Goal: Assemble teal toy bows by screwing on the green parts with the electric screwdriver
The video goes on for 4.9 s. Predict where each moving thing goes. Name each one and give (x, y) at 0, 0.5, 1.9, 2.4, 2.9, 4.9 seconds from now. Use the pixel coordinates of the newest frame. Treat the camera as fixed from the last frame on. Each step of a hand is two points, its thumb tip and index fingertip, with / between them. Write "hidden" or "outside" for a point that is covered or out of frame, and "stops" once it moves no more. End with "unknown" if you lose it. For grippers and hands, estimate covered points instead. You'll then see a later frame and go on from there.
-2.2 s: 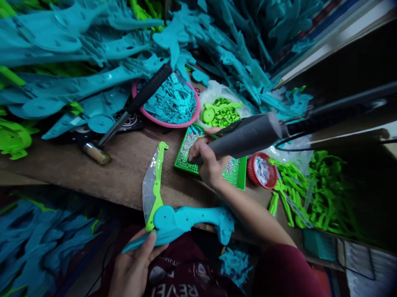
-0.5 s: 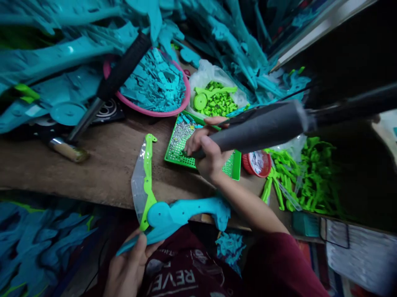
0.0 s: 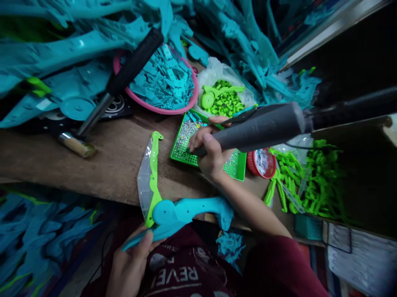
teal toy bow with green tips: (220, 210) hidden hidden (178, 208) (172, 210) (208, 212)
grey electric screwdriver: (254, 130) (277, 254) (279, 259) (253, 264) (215, 267) hidden
right hand: (209, 134)/(217, 122) (208, 240)/(213, 222) (197, 262)/(204, 214) (183, 251)/(180, 262) (168, 252)/(157, 245) unknown

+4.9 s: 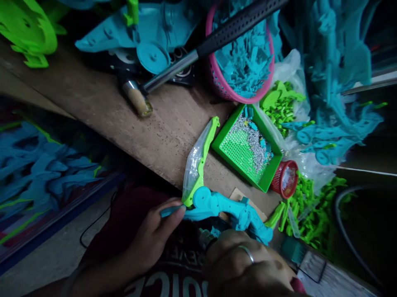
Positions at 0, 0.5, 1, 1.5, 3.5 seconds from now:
teal toy bow with green tips: (239, 212) (241, 217) (246, 221) (253, 223) (229, 212)
grey electric screwdriver: hidden (194, 231) outside (361, 145) hidden
left hand: (184, 209)/(187, 210) (179, 207)/(184, 222) (185, 205)/(187, 214) (236, 274)/(228, 269) (251, 244)/(255, 236)

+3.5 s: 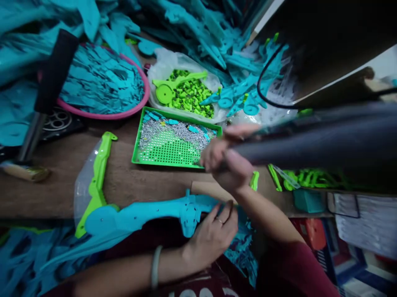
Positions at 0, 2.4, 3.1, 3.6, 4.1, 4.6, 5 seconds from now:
teal toy bow with green tips: (188, 212) (189, 214) (188, 215) (186, 214) (199, 217) (197, 217) (191, 214)
grey electric screwdriver: hidden (326, 183) (230, 121) (220, 118) outside (373, 251) (355, 254)
left hand: (231, 229)/(235, 218) (227, 230)/(231, 229) (235, 227)/(238, 224) (237, 232)/(242, 225) (236, 233)/(244, 228) (234, 234)/(241, 233) (238, 237)/(238, 236)

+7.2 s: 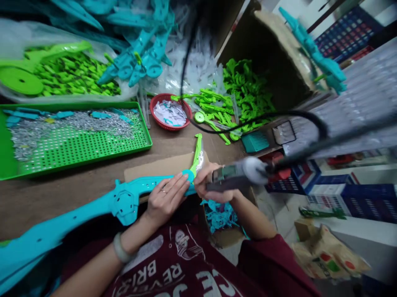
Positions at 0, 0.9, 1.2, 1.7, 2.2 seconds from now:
teal toy bow with green tips: (124, 203) (127, 209) (128, 200) outside outside
grey electric screwdriver: (237, 176) outside stops
left hand: (185, 192)/(193, 182) (192, 201)/(186, 198) (178, 219)/(177, 211) outside outside/(18, 276)
right hand: (203, 196)/(199, 181) (201, 204)/(197, 186) (206, 196)/(199, 184) (15, 278)/outside outside

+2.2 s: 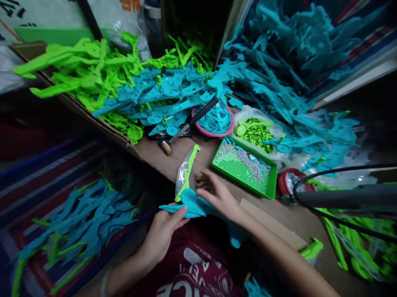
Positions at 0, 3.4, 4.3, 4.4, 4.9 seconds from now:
teal toy bow with green tips: (205, 208) (299, 252) (308, 236) (306, 235) (305, 233)
left hand: (188, 207)/(191, 207) outside (258, 237)/(264, 223) stops
right hand: (194, 191)/(196, 172) (302, 180)/(295, 176) (294, 239)/(287, 239) (289, 238)/(281, 238) (288, 236)/(280, 236)

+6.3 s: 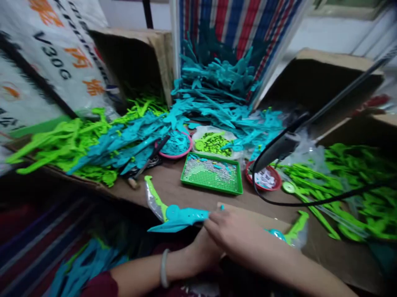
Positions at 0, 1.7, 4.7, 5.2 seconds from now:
hammer with black handle: (152, 157) (199, 208) (311, 205) (311, 205)
left hand: (234, 239)/(236, 222) (220, 237)/(230, 232) unknown
right hand: (209, 232)/(206, 236) (213, 222)/(197, 205) outside outside

